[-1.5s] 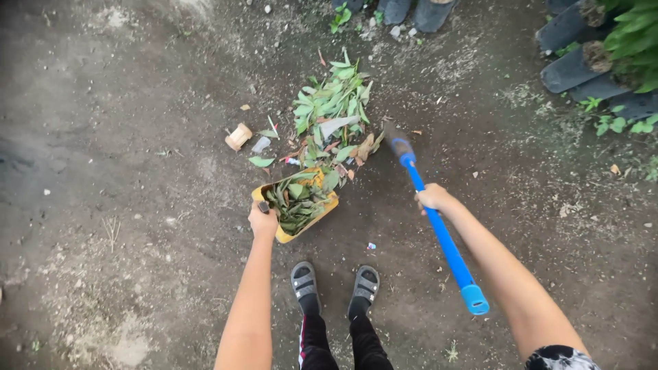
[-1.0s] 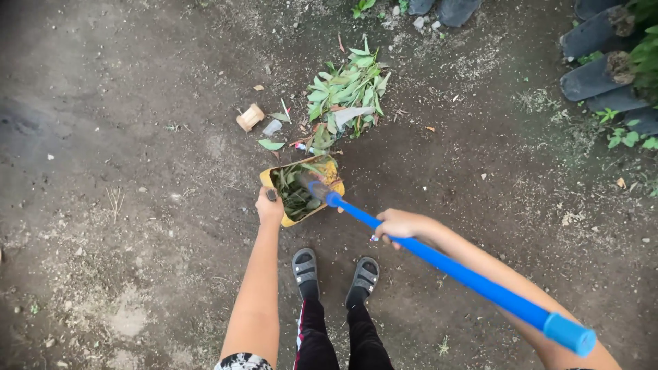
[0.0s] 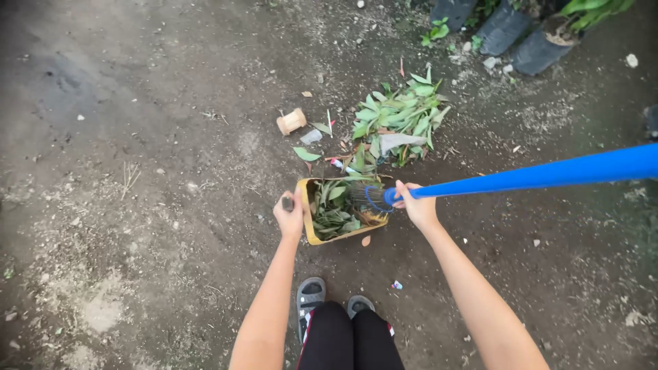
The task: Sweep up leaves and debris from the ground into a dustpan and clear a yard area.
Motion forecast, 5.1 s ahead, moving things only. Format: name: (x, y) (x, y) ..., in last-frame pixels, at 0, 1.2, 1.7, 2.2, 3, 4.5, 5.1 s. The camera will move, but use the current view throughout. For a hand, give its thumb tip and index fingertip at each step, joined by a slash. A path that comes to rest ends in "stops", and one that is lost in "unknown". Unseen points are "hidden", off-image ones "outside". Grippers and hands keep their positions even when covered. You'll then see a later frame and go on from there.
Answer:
blue-handled broom: (437, 190) outside outside outside outside outside outside
yellow dustpan with wooden handle: (337, 210) (17, 165) outside outside outside outside outside
left hand: (304, 193)/(299, 204) outside outside outside outside outside outside
right hand: (399, 181)/(396, 194) outside/(37, 25) outside outside outside outside outside

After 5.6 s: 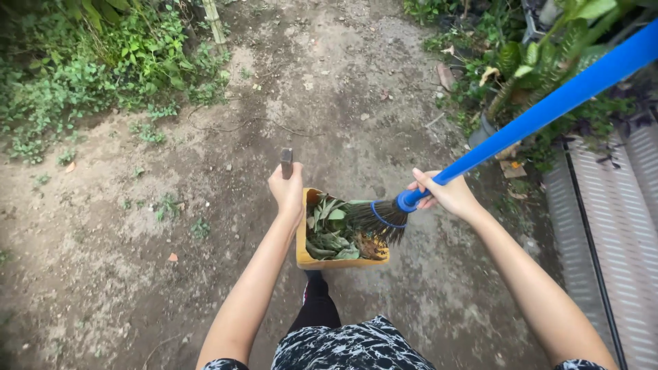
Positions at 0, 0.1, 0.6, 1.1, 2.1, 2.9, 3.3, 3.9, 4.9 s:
blue-handled broom: (452, 172) (441, 142) (407, 38) outside outside outside outside outside outside
yellow dustpan with wooden handle: (338, 232) (332, 203) (312, 86) (326, 12) outside outside outside outside outside
left hand: (298, 164)/(298, 175) (296, 141)/(295, 151) (291, 32)/(289, 38) outside outside outside outside outside outside
right hand: (418, 170)/(424, 191) (408, 144)/(413, 165) (388, 31)/(390, 55) outside outside outside outside outside outside

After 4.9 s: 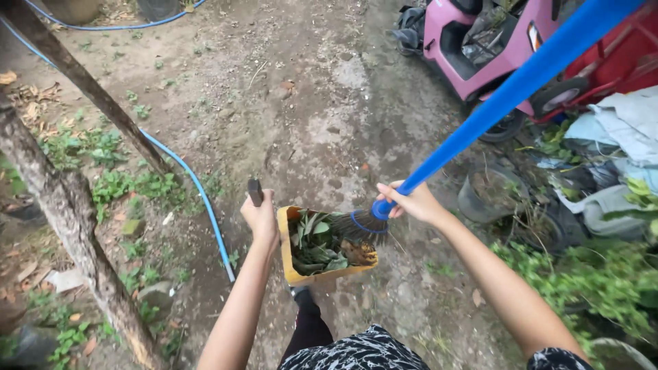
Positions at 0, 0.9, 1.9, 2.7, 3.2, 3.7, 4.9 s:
blue-handled broom: (416, 179) (374, 30) outside outside outside outside outside
yellow dustpan with wooden handle: (323, 245) (304, 81) outside outside outside outside outside
left hand: (269, 190)/(270, 195) (279, 38)/(280, 40) outside outside outside outside outside
right hand: (382, 186)/(381, 198) (350, 33)/(349, 49) outside outside outside outside outside

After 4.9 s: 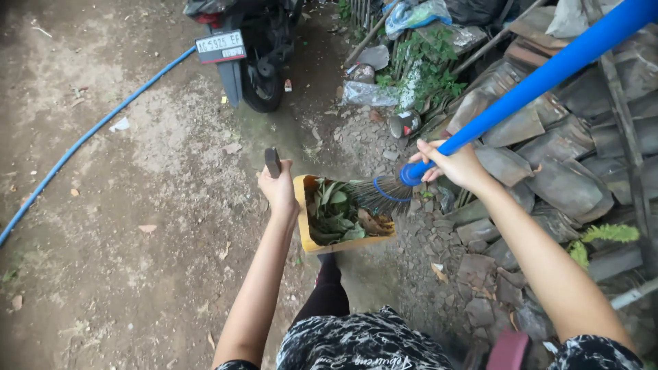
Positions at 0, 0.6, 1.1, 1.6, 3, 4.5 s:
blue-handled broom: (452, 145) (419, 12) outside outside outside outside
yellow dustpan with wooden handle: (340, 215) (322, 84) (329, 17) outside outside outside
left hand: (288, 162)/(288, 167) (281, 31)/(283, 32) outside outside outside outside
right hand: (420, 142)/(416, 161) (395, 7)/(397, 33) outside outside outside outside

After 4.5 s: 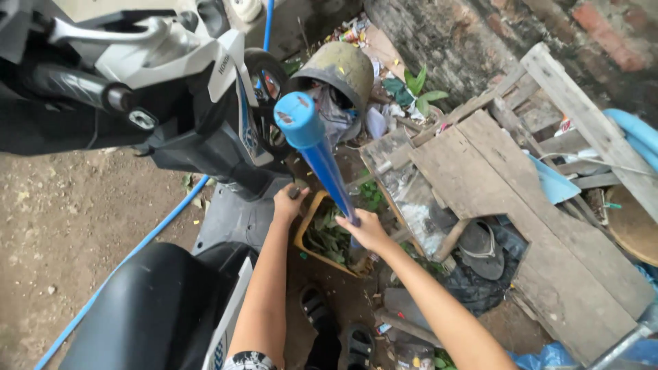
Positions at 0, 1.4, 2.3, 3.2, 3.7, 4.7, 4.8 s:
blue-handled broom: (342, 201) (266, 168) (286, 143) (317, 115) (316, 122) (309, 111) (308, 112)
yellow dustpan with wooden handle: (327, 236) (342, 241) stops
gray trash bucket: (333, 79) (333, 79) (333, 79) (333, 79) (340, 74) (365, 98) (375, 98)
left hand: (309, 188)/(300, 186) (255, 159)/(253, 159) (337, 146)/(325, 133) (333, 137)/(322, 125) (334, 141)/(315, 137) (328, 128)/(320, 122) (326, 128)/(317, 122)
right hand: (337, 219)/(352, 227) (290, 196)/(281, 170) (370, 152)/(374, 145) (362, 111)/(375, 99) (361, 105)/(365, 80) (387, 118)/(388, 119) (385, 125)/(384, 127)

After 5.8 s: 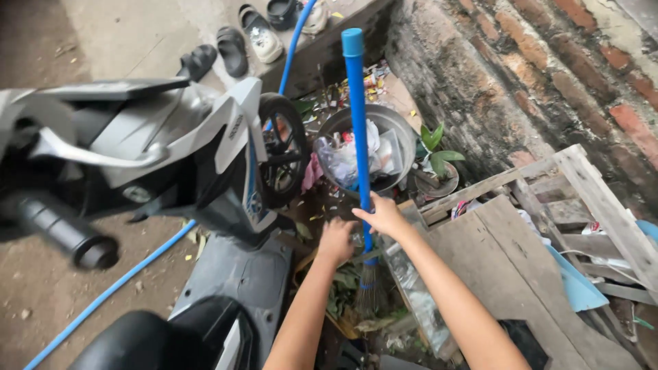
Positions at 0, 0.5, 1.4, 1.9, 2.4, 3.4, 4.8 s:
blue-handled broom: (364, 190) (322, 211) (442, 367) outside outside outside (527, 146)
yellow dustpan with wooden handle: (339, 288) (327, 289) outside outside outside (349, 180) (359, 121)
left hand: (351, 243)/(355, 223) (292, 233)/(289, 223) (310, 307)/(303, 310) outside outside outside (383, 93)/(382, 80)
right hand: (353, 212)/(363, 196) (318, 223)/(327, 215) (409, 356)/(411, 365) outside outside outside/(653, 108) (465, 111)/(454, 120)

